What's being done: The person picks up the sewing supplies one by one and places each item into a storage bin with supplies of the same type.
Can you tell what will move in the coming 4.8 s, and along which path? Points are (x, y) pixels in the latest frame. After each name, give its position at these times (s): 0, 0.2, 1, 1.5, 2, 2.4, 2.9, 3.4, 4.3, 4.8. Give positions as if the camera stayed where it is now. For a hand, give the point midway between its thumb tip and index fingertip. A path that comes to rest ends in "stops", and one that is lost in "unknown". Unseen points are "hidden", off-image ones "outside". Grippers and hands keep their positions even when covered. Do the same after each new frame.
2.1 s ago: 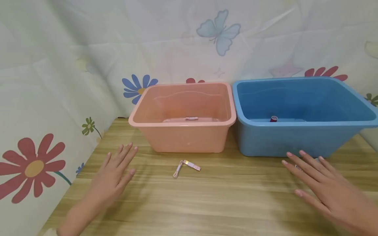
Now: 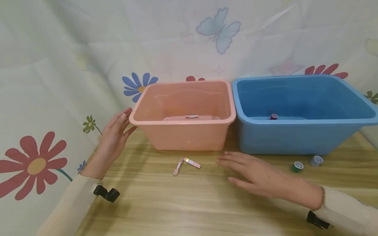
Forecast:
pink and white nail clipper: (193, 163) (193, 163) (193, 163) (193, 163) (192, 162) (192, 163) (196, 160) (201, 162) (203, 151) (207, 143)
right hand: (217, 169) (213, 166) (199, 164) (191, 165) (186, 162) (187, 163) (191, 161) (193, 163) (197, 152) (201, 144)

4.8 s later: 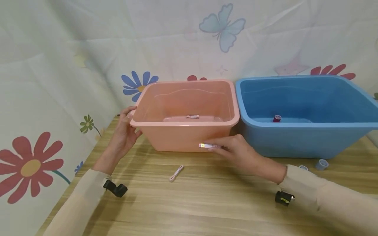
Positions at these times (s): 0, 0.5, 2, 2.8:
pink and white nail clipper: (209, 146) (209, 143) (215, 113) (213, 93)
right hand: (203, 146) (205, 144) (211, 116) (208, 94)

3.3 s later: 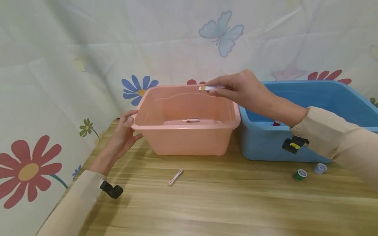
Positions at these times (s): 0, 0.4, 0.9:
pink and white nail clipper: (210, 88) (206, 80) (199, 74)
right hand: (204, 90) (200, 83) (193, 78)

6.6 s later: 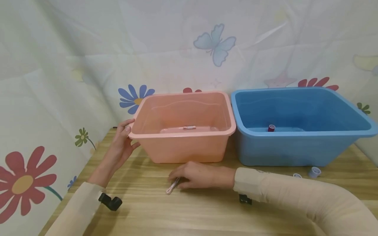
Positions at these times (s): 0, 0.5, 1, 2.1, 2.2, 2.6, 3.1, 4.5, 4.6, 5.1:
pink and white nail clipper: (173, 186) (173, 185) (174, 186) (181, 185) (180, 185) (181, 181) (183, 182) stops
right hand: (170, 183) (172, 182) (174, 182) (177, 184) (177, 185) (175, 182) (176, 183) (180, 185) stops

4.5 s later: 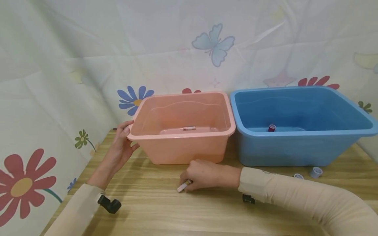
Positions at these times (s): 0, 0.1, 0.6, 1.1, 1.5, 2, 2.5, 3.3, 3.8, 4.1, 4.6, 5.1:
pink and white nail clipper: (184, 186) (184, 185) (184, 186) (184, 187) (184, 186) (190, 174) (195, 164) (201, 154) (200, 148) (199, 148) (203, 145) (195, 139)
right hand: (180, 187) (178, 186) (177, 187) (177, 188) (177, 189) (181, 177) (187, 168) (192, 157) (192, 152) (192, 152) (194, 151) (187, 146)

